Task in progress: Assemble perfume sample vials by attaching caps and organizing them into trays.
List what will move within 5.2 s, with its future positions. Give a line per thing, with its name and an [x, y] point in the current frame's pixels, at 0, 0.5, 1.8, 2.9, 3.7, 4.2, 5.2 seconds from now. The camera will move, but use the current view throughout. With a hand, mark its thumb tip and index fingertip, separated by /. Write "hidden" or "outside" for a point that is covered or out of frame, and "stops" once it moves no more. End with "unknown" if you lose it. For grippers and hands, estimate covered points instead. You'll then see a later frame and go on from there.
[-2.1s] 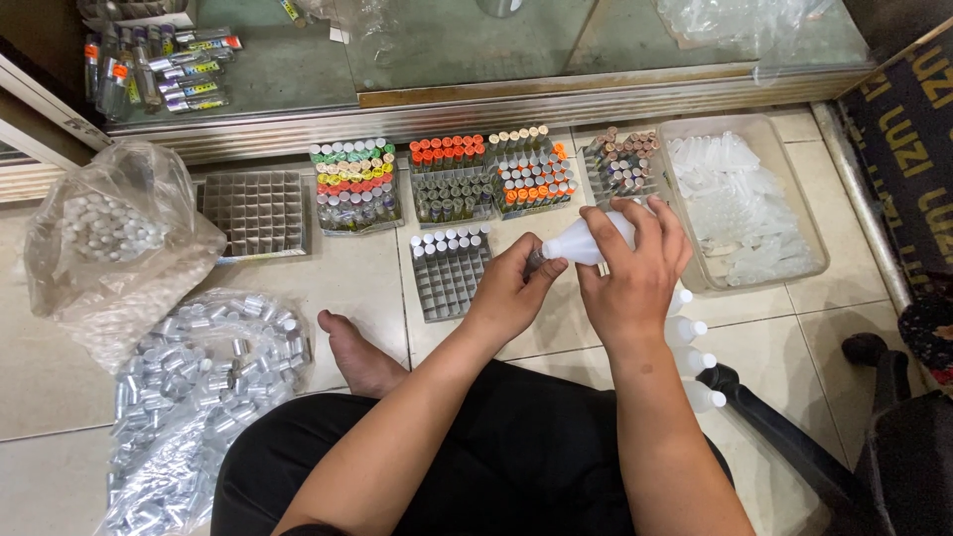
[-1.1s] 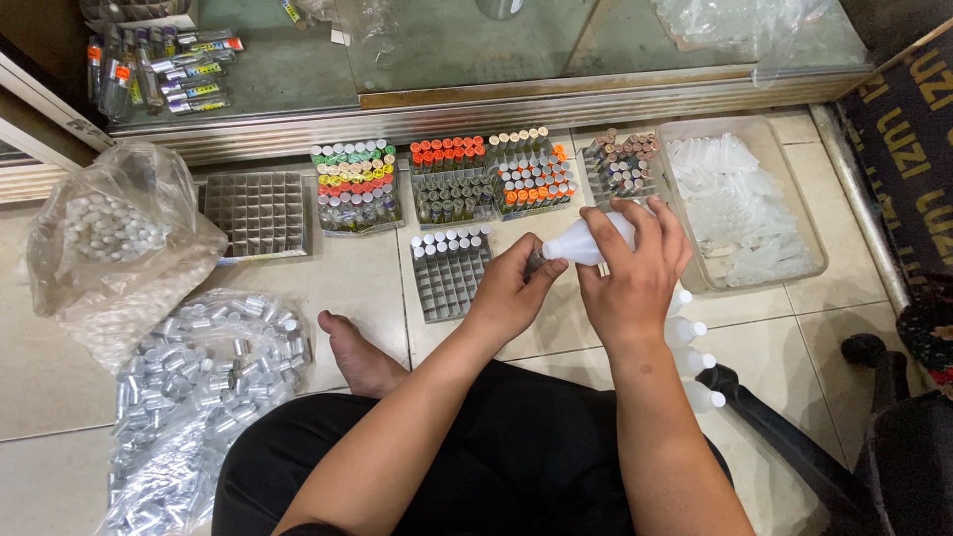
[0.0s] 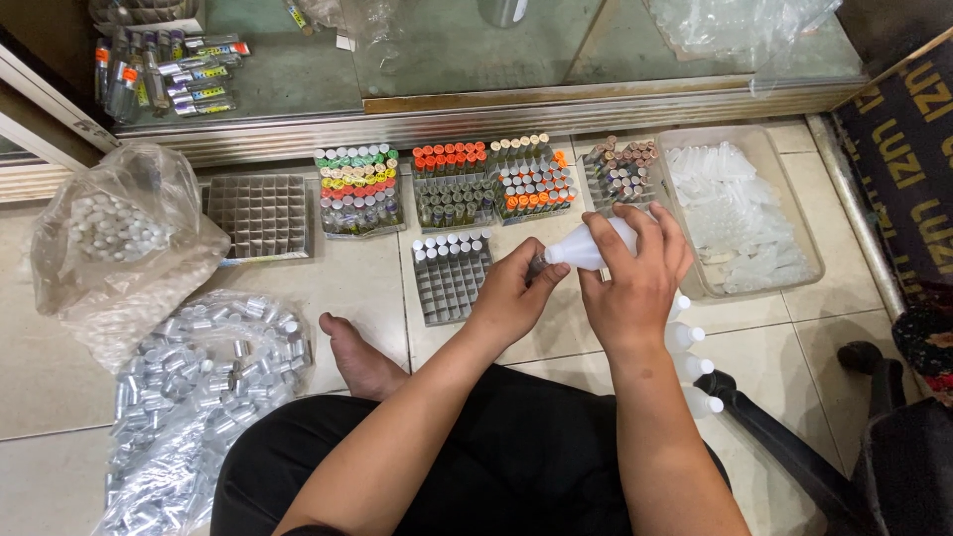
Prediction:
white plastic squeeze bottle: [593, 243] [593, 243] [593, 244] [593, 244] [576, 250] [584, 254] [570, 266]
small clear glass vial: [538, 265] [538, 265] [538, 265] [539, 266] [534, 262] [526, 265] [511, 300]
left hand: [564, 262]/[548, 276] [564, 261]/[548, 275] [565, 262]/[548, 276] [564, 262]/[548, 275] [561, 261]/[545, 271] [540, 264]/[542, 270] [524, 305]/[531, 297]
right hand: [587, 250]/[584, 217] [590, 251]/[585, 218] [589, 251]/[586, 218] [591, 251]/[586, 218] [557, 269]/[570, 220] [562, 268]/[580, 240] [571, 289]/[600, 253]

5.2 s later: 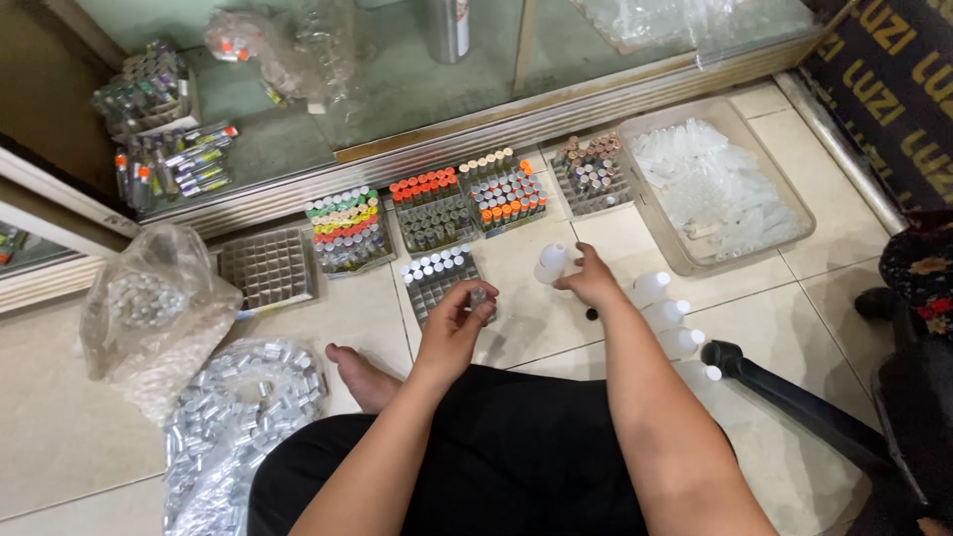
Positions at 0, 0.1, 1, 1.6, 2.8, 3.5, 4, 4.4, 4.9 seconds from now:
small clear glass vial: [478, 299] [476, 300] [430, 289] [302, 333] [103, 400] [109, 399] [236, 349] [420, 308] [499, 319]
white rollerball plug: hidden hidden hidden hidden hidden [160, 282] [299, 283] [429, 296] hidden
left hand: [491, 302]/[495, 294] [491, 304]/[494, 294] [453, 289]/[452, 274] [324, 329]/[314, 310] [121, 393]/[113, 379] [124, 395]/[120, 378] [253, 345]/[253, 328] [433, 314]/[436, 302] [516, 321]/[517, 316]
right hand: [556, 284]/[580, 246] [567, 286]/[584, 252] [539, 388]/[539, 378] [461, 347]/[463, 334] [192, 311]/[198, 304] [150, 276]/[162, 275] [291, 293]/[290, 290] [440, 295]/[428, 284] [505, 315]/[495, 313]

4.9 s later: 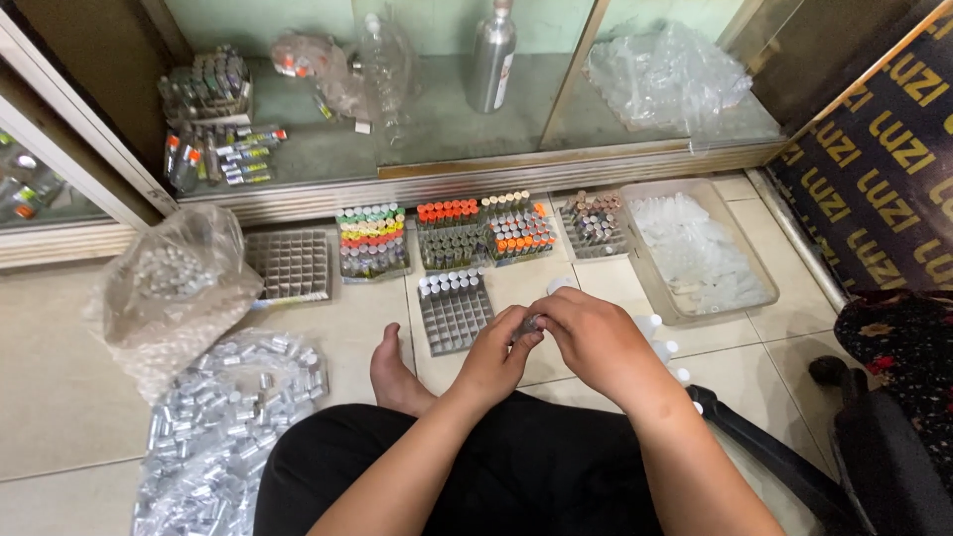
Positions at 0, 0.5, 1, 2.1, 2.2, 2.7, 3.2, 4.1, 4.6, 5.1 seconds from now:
small clear glass vial: [526, 328] [515, 334] [508, 339] [498, 333] [500, 329] [485, 327] [423, 327] [155, 435] [162, 428] [224, 389]
white rollerball plug: hidden hidden hidden [499, 329] [503, 324] [491, 318] [427, 313] [158, 428] [165, 422] [227, 381]
left hand: [541, 331]/[541, 327] [523, 342]/[525, 340] [516, 345]/[516, 348] [507, 341]/[504, 343] [507, 341]/[506, 343] [495, 330]/[496, 344] [424, 335]/[436, 325] [178, 439]/[164, 419] [187, 432]/[170, 413] [244, 396]/[231, 376]
right hand: [543, 318]/[532, 316] [531, 329]/[526, 332] [518, 335]/[515, 344] [507, 339]/[501, 336] [515, 333]/[508, 333] [501, 331]/[484, 319] [477, 320]/[466, 305] [268, 396]/[263, 403] [257, 403]/[257, 407] [259, 360]/[265, 359]

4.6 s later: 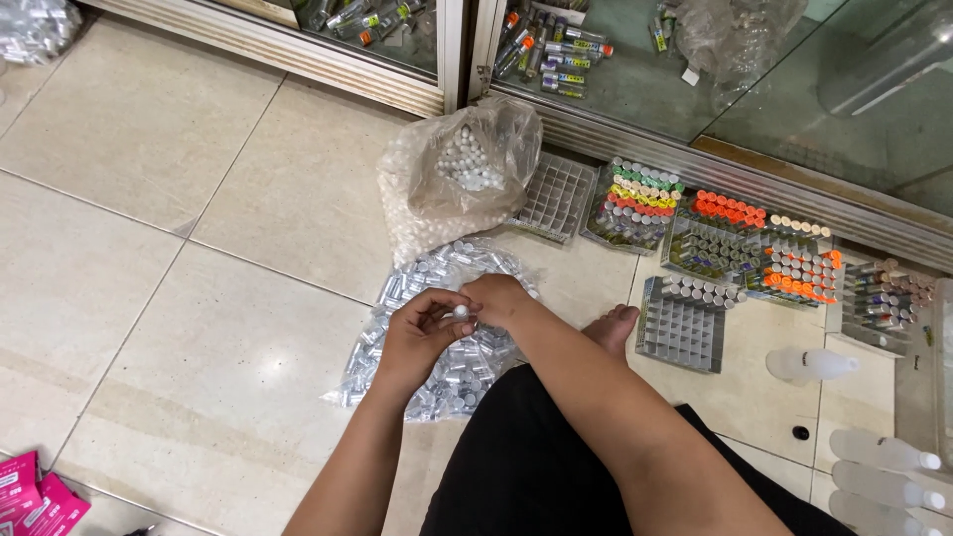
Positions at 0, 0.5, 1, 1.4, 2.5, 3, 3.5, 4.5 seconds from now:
small clear glass vial: [457, 314] [529, 311] [695, 339] [884, 391] [875, 398] [867, 399] [856, 398] [832, 402]
white rollerball plug: [462, 310] [534, 305] [703, 333] [897, 385] hidden hidden hidden hidden
silver metal vial cap: hidden [545, 313] [724, 354] [943, 442] [918, 406] [914, 410] [895, 405] [842, 405]
left hand: [477, 330]/[467, 303] [545, 328]/[537, 302] [714, 363]/[707, 330] [899, 426]/[896, 383] [888, 424]/[908, 380] [875, 416]/[895, 385] [864, 414]/[865, 396] [826, 414]/[822, 403]
right hand: [479, 309]/[474, 311] [547, 292]/[541, 290] [729, 357]/[701, 335] outside/[926, 416] [929, 417]/[935, 405] [951, 422]/[929, 393] [923, 394]/[897, 438] [857, 394]/[867, 421]

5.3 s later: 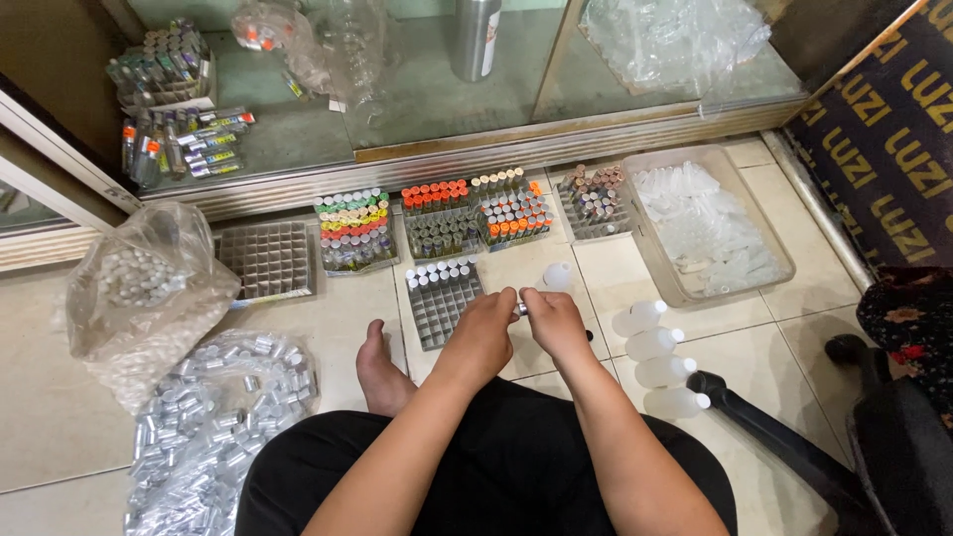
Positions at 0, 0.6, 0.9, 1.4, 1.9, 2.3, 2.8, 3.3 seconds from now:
small clear glass vial: [515, 310] [553, 289] [644, 265] [610, 279] [572, 296] [542, 303] [535, 307] [521, 311]
silver metal vial cap: [523, 308] [581, 289] [692, 273] [662, 279] [617, 283] [577, 288] [568, 291] [554, 294]
left hand: [501, 324]/[510, 322] [505, 305]/[486, 291] [437, 273]/[456, 255] [395, 259]/[445, 241] [390, 270]/[455, 245] [391, 270]/[459, 248] [411, 271]/[470, 253] [412, 273]/[475, 256]
right hand: [529, 296]/[528, 318] [578, 277]/[574, 282] [686, 257]/[681, 256] [648, 267]/[645, 266] [599, 275]/[596, 275] [560, 285]/[564, 280] [551, 288]/[555, 282] [537, 291]/[542, 287]

